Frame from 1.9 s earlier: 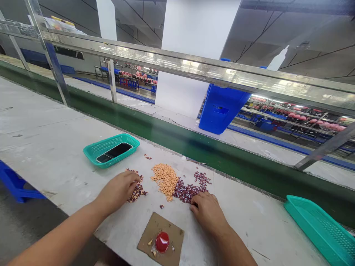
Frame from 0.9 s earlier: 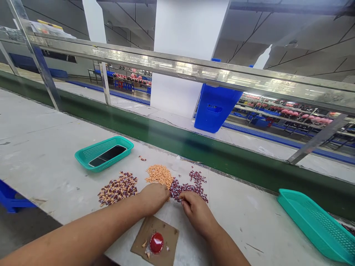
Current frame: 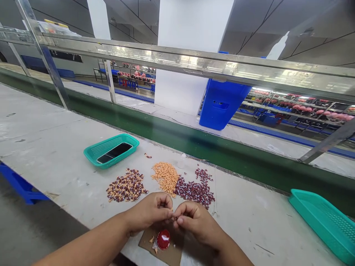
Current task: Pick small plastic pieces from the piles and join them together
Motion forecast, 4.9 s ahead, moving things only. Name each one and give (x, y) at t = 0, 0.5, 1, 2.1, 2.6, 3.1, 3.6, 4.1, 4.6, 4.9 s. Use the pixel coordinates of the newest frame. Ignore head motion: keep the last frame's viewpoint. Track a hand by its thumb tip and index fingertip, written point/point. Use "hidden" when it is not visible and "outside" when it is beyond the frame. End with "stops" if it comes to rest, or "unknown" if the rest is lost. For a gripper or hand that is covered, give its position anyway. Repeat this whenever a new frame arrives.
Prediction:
small orange plastic piece: (172, 214) (155, 217) (163, 228) (165, 230) hidden hidden hidden hidden hidden hidden
small purple plastic piece: (175, 218) (171, 223) (166, 228) (167, 230) hidden hidden hidden hidden hidden hidden
left hand: (177, 216)/(172, 214) (159, 221)/(155, 221) (168, 229)/(163, 234) (169, 232)/(162, 237) (140, 191)/(141, 194) (163, 192)/(165, 195) (165, 193)/(166, 197) (169, 216)/(176, 221) (170, 218)/(172, 220) (166, 214)/(165, 211)
right hand: (174, 222)/(174, 220) (168, 237)/(167, 242) (170, 227)/(169, 233) (166, 231)/(167, 239) (201, 204)/(198, 209) (199, 206)/(197, 211) (199, 205)/(197, 211) (178, 217)/(181, 220) (178, 218)/(176, 218) (171, 222)/(170, 224)

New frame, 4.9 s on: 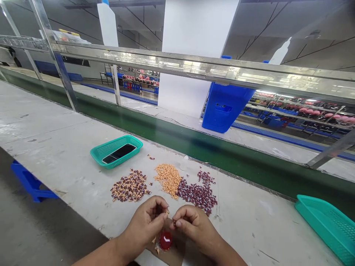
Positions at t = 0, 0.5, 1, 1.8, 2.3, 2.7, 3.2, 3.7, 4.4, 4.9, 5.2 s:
small orange plastic piece: (168, 211) (160, 217) (167, 226) (167, 224) (167, 225) (168, 224) (156, 203) hidden hidden hidden hidden
small purple plastic piece: (174, 222) (172, 222) (170, 222) (169, 222) (169, 225) (169, 223) (157, 204) hidden hidden hidden hidden
small orange plastic piece: hidden hidden hidden hidden hidden hidden hidden hidden hidden (171, 208) (164, 212)
small purple plastic piece: hidden hidden hidden hidden hidden hidden hidden hidden (188, 204) (174, 227) (173, 225)
left hand: (168, 214)/(167, 211) (161, 219)/(161, 213) (166, 228)/(168, 216) (166, 226)/(168, 215) (165, 227)/(169, 214) (166, 224)/(168, 212) (153, 204)/(157, 204) (159, 193)/(162, 197) (182, 198)/(183, 204) (176, 212)/(171, 212) (166, 216)/(162, 217)
right hand: (173, 222)/(172, 224) (171, 240)/(166, 246) (171, 221)/(171, 225) (170, 222)/(170, 226) (171, 223)/(171, 228) (171, 222)/(171, 226) (187, 206)/(182, 197) (205, 209)/(201, 215) (189, 202)/(190, 205) (174, 227)/(175, 231) unknown

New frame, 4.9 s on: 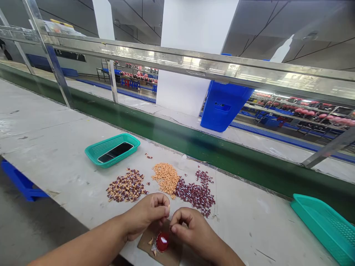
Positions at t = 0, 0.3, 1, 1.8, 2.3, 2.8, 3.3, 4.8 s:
small orange plastic piece: (168, 209) (161, 213) (166, 225) (167, 222) (169, 220) (162, 212) hidden hidden
small purple plastic piece: (171, 228) (170, 226) (169, 221) (168, 219) (170, 219) (163, 212) hidden hidden
left hand: (174, 213)/(168, 213) (164, 217)/(159, 219) (170, 225)/(166, 230) (169, 221)/(167, 227) (170, 222)/(166, 228) (163, 212)/(160, 217) (155, 195)/(158, 198) (177, 215)/(173, 215)

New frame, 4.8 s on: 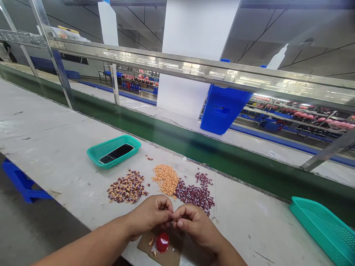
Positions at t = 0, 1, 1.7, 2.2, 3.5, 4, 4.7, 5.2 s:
small orange plastic piece: (172, 214) (164, 222) (165, 224) (166, 226) (153, 207) hidden hidden hidden
small purple plastic piece: (176, 220) (168, 223) (167, 224) (167, 226) (155, 208) hidden hidden hidden
small purple plastic piece: hidden hidden hidden hidden hidden hidden (179, 211) (171, 224)
left hand: (177, 215)/(173, 215) (169, 223)/(163, 225) (170, 225)/(163, 227) (170, 228)/(163, 229) (152, 207)/(150, 212) (149, 189)/(153, 190) (167, 198)/(169, 203) (171, 222)/(167, 221)
right hand: (176, 225)/(173, 221) (171, 223)/(173, 228) (167, 224)/(172, 230) (168, 226)/(173, 232) (188, 205)/(184, 202) (192, 203)/(190, 206) (179, 208)/(181, 212) (170, 227)/(173, 230)

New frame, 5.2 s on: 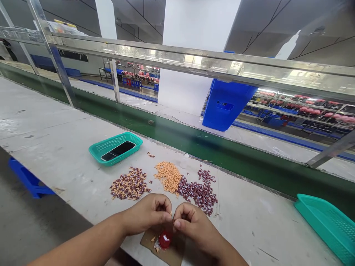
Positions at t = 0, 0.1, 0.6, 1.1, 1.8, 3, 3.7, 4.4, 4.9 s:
small orange plastic piece: (171, 216) (165, 209) (157, 218) (165, 229) (165, 228) hidden hidden hidden hidden
small purple plastic piece: (174, 222) (172, 227) (170, 228) (167, 228) (167, 228) hidden hidden hidden hidden
left hand: (174, 220)/(170, 218) (169, 217)/(164, 216) (161, 221)/(156, 224) (168, 231)/(163, 236) (169, 227)/(165, 235) (157, 189)/(160, 193) (161, 186)/(162, 190) stops
right hand: (173, 224)/(176, 227) (174, 228)/(174, 232) (172, 239)/(168, 243) (170, 227)/(174, 234) (168, 228)/(172, 236) (191, 201)/(189, 204) (183, 205)/(183, 208) (180, 205)/(183, 207) (180, 204)/(184, 206)

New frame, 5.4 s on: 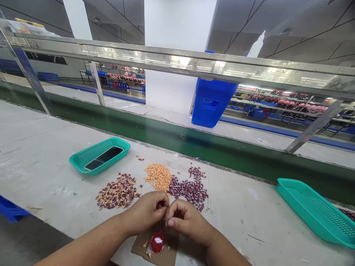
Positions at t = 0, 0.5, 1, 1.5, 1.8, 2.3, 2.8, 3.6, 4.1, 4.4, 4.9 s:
small orange plastic piece: hidden hidden (149, 214) (150, 224) (154, 227) (155, 227) (156, 225) (138, 200) hidden hidden hidden
small purple plastic piece: (168, 214) (164, 224) (159, 235) (159, 230) (158, 227) (157, 225) (158, 225) (139, 200) hidden hidden hidden
left hand: (163, 211)/(167, 214) (169, 216)/(168, 221) (150, 210)/(149, 216) (153, 222)/(150, 232) (157, 225)/(155, 235) (156, 225)/(156, 235) (157, 225)/(157, 232) (138, 202)/(137, 206) (158, 196)/(161, 199) (166, 194)/(167, 199) (170, 197)/(174, 200)
right hand: (168, 225)/(170, 224) (177, 224)/(177, 222) (164, 236)/(161, 241) (160, 236)/(158, 241) (161, 225)/(163, 230) (159, 224)/(162, 231) (159, 224)/(161, 230) (180, 200)/(176, 199) (181, 200)/(178, 204) (181, 198)/(178, 202) (174, 200)/(176, 203)

